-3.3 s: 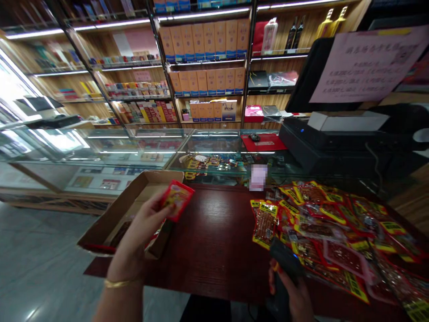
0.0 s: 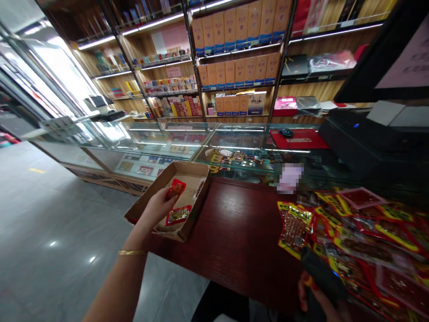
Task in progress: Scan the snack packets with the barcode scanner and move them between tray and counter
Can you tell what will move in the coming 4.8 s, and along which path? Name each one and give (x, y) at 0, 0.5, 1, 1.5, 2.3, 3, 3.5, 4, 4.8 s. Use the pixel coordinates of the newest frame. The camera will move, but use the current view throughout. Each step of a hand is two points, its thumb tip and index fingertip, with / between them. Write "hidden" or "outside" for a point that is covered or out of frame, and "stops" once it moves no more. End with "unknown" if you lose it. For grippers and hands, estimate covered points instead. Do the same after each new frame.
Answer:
black barcode scanner: (323, 277) (301, 279) (301, 282) (292, 264) (319, 274) (325, 278) (322, 275) (319, 276) (301, 274)
small red snack packet: (176, 189) (245, 210) (239, 209) (254, 214) (303, 205) hidden hidden hidden hidden
small red snack packet: (178, 216) (178, 216) (178, 216) (178, 216) (178, 216) (178, 216) (184, 208) (183, 181) (244, 210)
left hand: (181, 200)/(182, 196) (249, 212)/(250, 208) (242, 210)/(242, 209) (256, 215)/(256, 212) (291, 209)/(297, 201) (250, 187)/(255, 177) (178, 217)/(185, 204) (197, 189)/(194, 182) (246, 210)/(246, 206)
right hand: (308, 279)/(306, 287) (292, 289)/(292, 303) (293, 293)/(292, 311) (285, 273)/(286, 291) (310, 273)/(297, 268) (316, 280)/(307, 278) (309, 278)/(303, 276) (309, 277)/(301, 275) (293, 283)/(289, 297)

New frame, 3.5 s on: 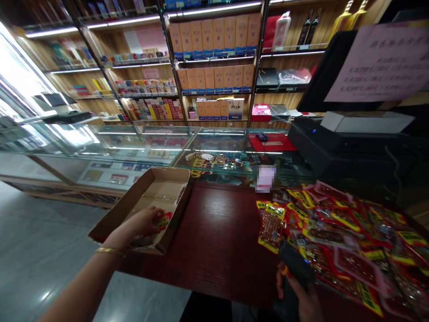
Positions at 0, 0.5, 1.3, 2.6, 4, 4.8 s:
black barcode scanner: (295, 267) (292, 268) (277, 270) (287, 258) hidden (300, 261)
small red snack packet: (163, 220) (159, 192) (224, 215) (259, 213) (247, 204) (272, 212)
left hand: (156, 231)/(164, 215) (175, 198)/(172, 191) (226, 214)/(227, 210) (264, 213)/(264, 209) (252, 205)/(252, 200) (265, 189)/(272, 182)
right hand: (285, 272)/(280, 271) (284, 270)/(278, 270) (270, 279)/(268, 295) (281, 264)/(280, 277) unknown

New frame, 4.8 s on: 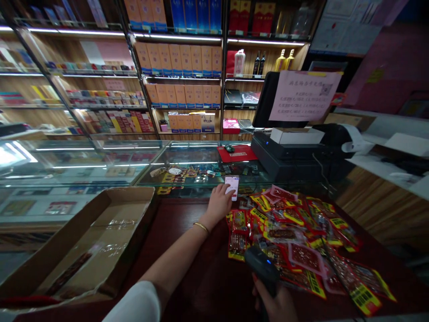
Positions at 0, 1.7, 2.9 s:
black barcode scanner: (262, 267) (246, 276) (231, 294)
clear-wrapped brown snack stick: (70, 273) (71, 221) (191, 247)
left hand: (231, 200)/(237, 192) (93, 225)/(91, 226) (189, 244)/(199, 245)
right hand: (255, 275)/(255, 295) (238, 288)/(237, 300) (227, 315)/(226, 307)

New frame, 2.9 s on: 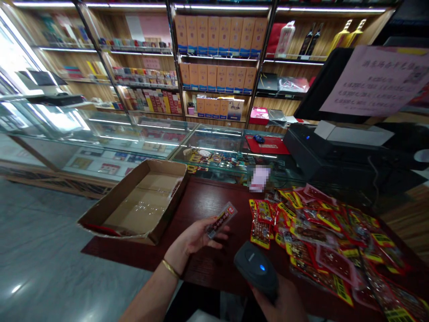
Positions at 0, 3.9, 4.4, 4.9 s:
black barcode scanner: (256, 268) hidden (268, 268) hidden
clear-wrapped brown snack stick: (221, 221) (266, 206) stops
left hand: (218, 218)/(226, 221) (220, 214)/(219, 210) (224, 214)/(223, 209) (219, 214)/(219, 210)

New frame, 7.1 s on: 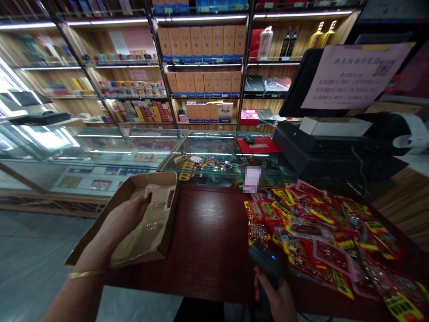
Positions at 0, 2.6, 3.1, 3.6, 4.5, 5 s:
black barcode scanner: (266, 264) (274, 268) (272, 266) (267, 266) (261, 284) (260, 287)
clear-wrapped brown snack: (148, 196) hidden (268, 206) stops
clear-wrapped brown snack: (170, 199) (170, 199) (170, 199) (169, 197) (213, 233) (210, 237)
right hand: (258, 269)/(255, 281) (266, 273)/(261, 277) (263, 273)/(259, 277) (258, 274)/(254, 278) (252, 296)/(255, 306) unknown

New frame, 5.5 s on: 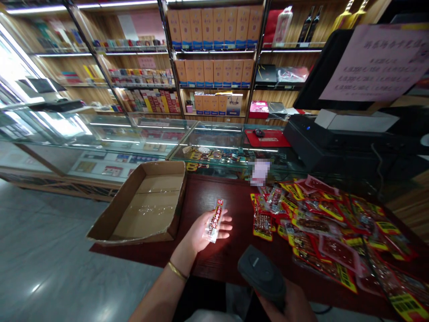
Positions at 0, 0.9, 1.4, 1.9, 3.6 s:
black barcode scanner: (262, 275) (266, 281) (261, 291) outside hidden
clear-wrapped brown snack: (215, 221) (215, 222) (216, 223) (235, 221) (258, 239)
left hand: (216, 212)/(227, 212) (218, 212)/(228, 213) (216, 215)/(228, 218) (237, 228)/(239, 220) unknown
right hand: (260, 291)/(255, 282) (265, 302)/(256, 285) (264, 317)/(254, 297) outside (276, 239)/(259, 222)

